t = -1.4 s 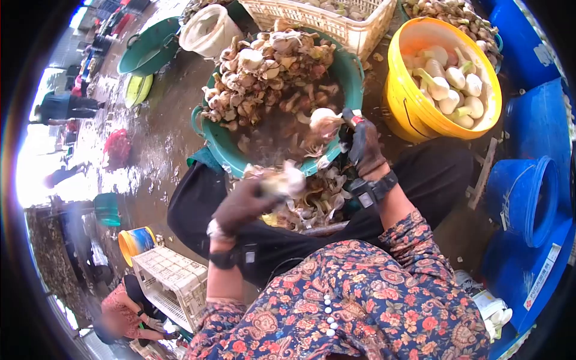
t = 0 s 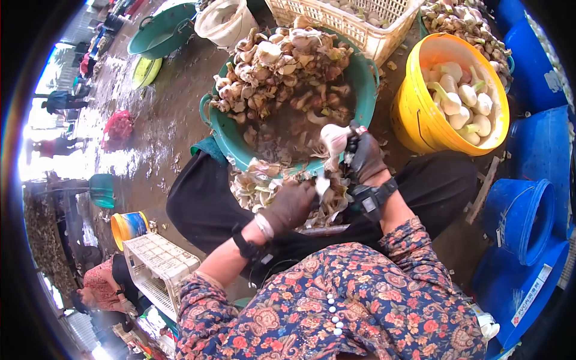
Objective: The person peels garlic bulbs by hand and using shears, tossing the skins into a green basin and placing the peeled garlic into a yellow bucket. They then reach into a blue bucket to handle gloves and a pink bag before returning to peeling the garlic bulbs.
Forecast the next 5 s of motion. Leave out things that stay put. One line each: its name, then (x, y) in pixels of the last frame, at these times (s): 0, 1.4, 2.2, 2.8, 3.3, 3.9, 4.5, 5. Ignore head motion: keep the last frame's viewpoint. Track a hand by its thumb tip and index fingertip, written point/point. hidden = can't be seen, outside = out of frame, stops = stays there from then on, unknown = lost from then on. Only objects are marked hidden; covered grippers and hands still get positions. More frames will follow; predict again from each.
small red-handled cutting tool: (356, 131) (382, 119) (327, 148) (337, 147) (331, 149) (318, 176) (352, 128) (413, 109)
garlic bulb with purple mark: hidden hidden (316, 156) (322, 159) (312, 157) (305, 149) (334, 135) (434, 99)
left hand: (314, 199)/(308, 191) (351, 123)/(353, 114) (325, 169)/(322, 144) (326, 170)/(320, 152) (315, 165)/(307, 149) (290, 161)/(296, 155) (296, 203)/(296, 196) (299, 119)/(285, 108)
right hand: (349, 123)/(341, 130) (383, 102)/(355, 111) (318, 141)/(326, 146) (324, 145)/(314, 156) (323, 144)/(315, 148) (303, 167)/(301, 138) (347, 127)/(331, 127) (403, 105)/(366, 97)

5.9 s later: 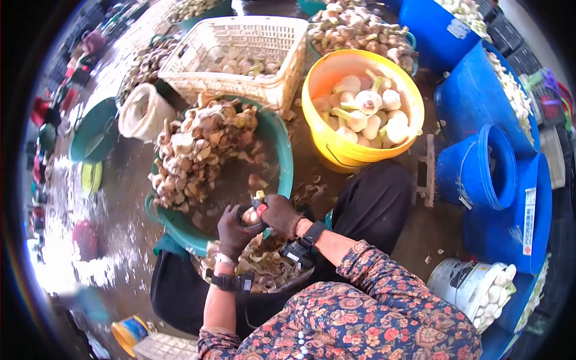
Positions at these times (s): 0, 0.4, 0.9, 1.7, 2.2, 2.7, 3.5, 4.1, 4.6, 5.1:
small red-handled cutting tool: (261, 209) (266, 207) (262, 222) (261, 241) (254, 249) (266, 205) (266, 207) (270, 195) (267, 206) (272, 201)
garlic bulb with short stem: (251, 215) (246, 219) (253, 233) (244, 237) (237, 241) (248, 217) (257, 223) (260, 214) (261, 226) (257, 218)
left hand: (264, 222)/(251, 208) (256, 229)/(238, 210) (240, 232)/(242, 228) (231, 236)/(238, 233) (226, 236)/(233, 232) (244, 261)/(237, 254) (249, 244)/(245, 238) (267, 259)/(261, 255) (266, 249)/(260, 243) (257, 227)/(262, 236)
right hand: (257, 207)/(264, 209) (250, 204)/(251, 220) (246, 229)/(245, 229) (246, 250)/(237, 234) (246, 246)/(240, 241) (253, 201)/(252, 203) (253, 202)/(254, 205) (258, 196)/(258, 202) (255, 203)/(255, 207) (267, 199)/(259, 205)

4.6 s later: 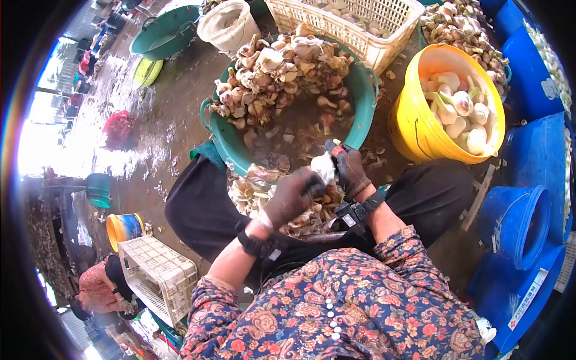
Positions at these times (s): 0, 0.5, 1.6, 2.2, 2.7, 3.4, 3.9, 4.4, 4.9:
small red-handled cutting tool: (337, 150) (341, 149) (367, 138) (411, 120) (446, 107) (434, 126) (418, 149) (396, 174) (398, 166)
garlic bulb with purple mark: (463, 103) (463, 103) (463, 103) (463, 103) hidden hidden (385, 119) (368, 139) (370, 146)
garlic bulb with short stem: (324, 166) (321, 158) (348, 135) (463, 101) hidden hidden hidden hidden hidden
left hand: (320, 191)/(316, 183) (320, 165)/(319, 177) (329, 169)/(326, 164) (323, 186)/(319, 174) (349, 173)/(345, 157) (324, 178)/(322, 169) (386, 128)/(373, 116) (342, 153)/(345, 152) (324, 159)/(324, 158)
right hand: (328, 142)/(325, 147) (337, 145)/(325, 148) (364, 126)/(362, 126) (465, 106)/(464, 93) (449, 100)/(451, 86) (434, 77)/(435, 67) (419, 140)/(413, 126) (398, 167)/(389, 154) (400, 156)/(399, 140)

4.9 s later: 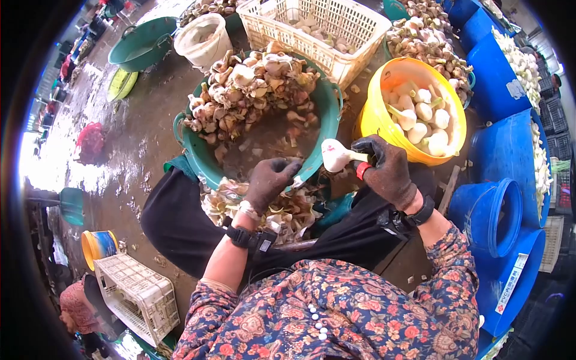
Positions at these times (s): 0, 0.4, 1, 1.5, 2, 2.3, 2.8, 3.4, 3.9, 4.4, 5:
small red-handled cutting tool: (362, 169) (393, 144) (314, 158) (311, 160) (294, 166) (290, 186) (308, 151) (294, 168) (298, 167) (300, 179) (315, 145)
garlic bulb with purple mark: (336, 156) (374, 136) (424, 112) stops
garlic bulb with green stem: hidden hidden (296, 151) (282, 165) (279, 170) (282, 176) (292, 160) (279, 173) (275, 169) (280, 173) (298, 158)
left hand: (293, 169)/(293, 168) (286, 146)/(280, 132) (301, 159)/(300, 146) (282, 171)/(285, 156) (280, 178)/(271, 155) (273, 180)/(274, 178) (290, 215)/(292, 210) (287, 182)/(271, 157) (272, 176)/(275, 156) (267, 172)/(270, 166) (278, 221)/(279, 210)
right hand: (363, 161)/(361, 146) (387, 127)/(395, 108) (307, 148)/(308, 161) (299, 151)/(294, 164) (278, 166)/(284, 165) (279, 186)/(280, 169) (296, 151)/(287, 153) (283, 161)/(285, 169) (287, 157)/(285, 178) (282, 178)/(277, 164) (303, 147)/(296, 150)

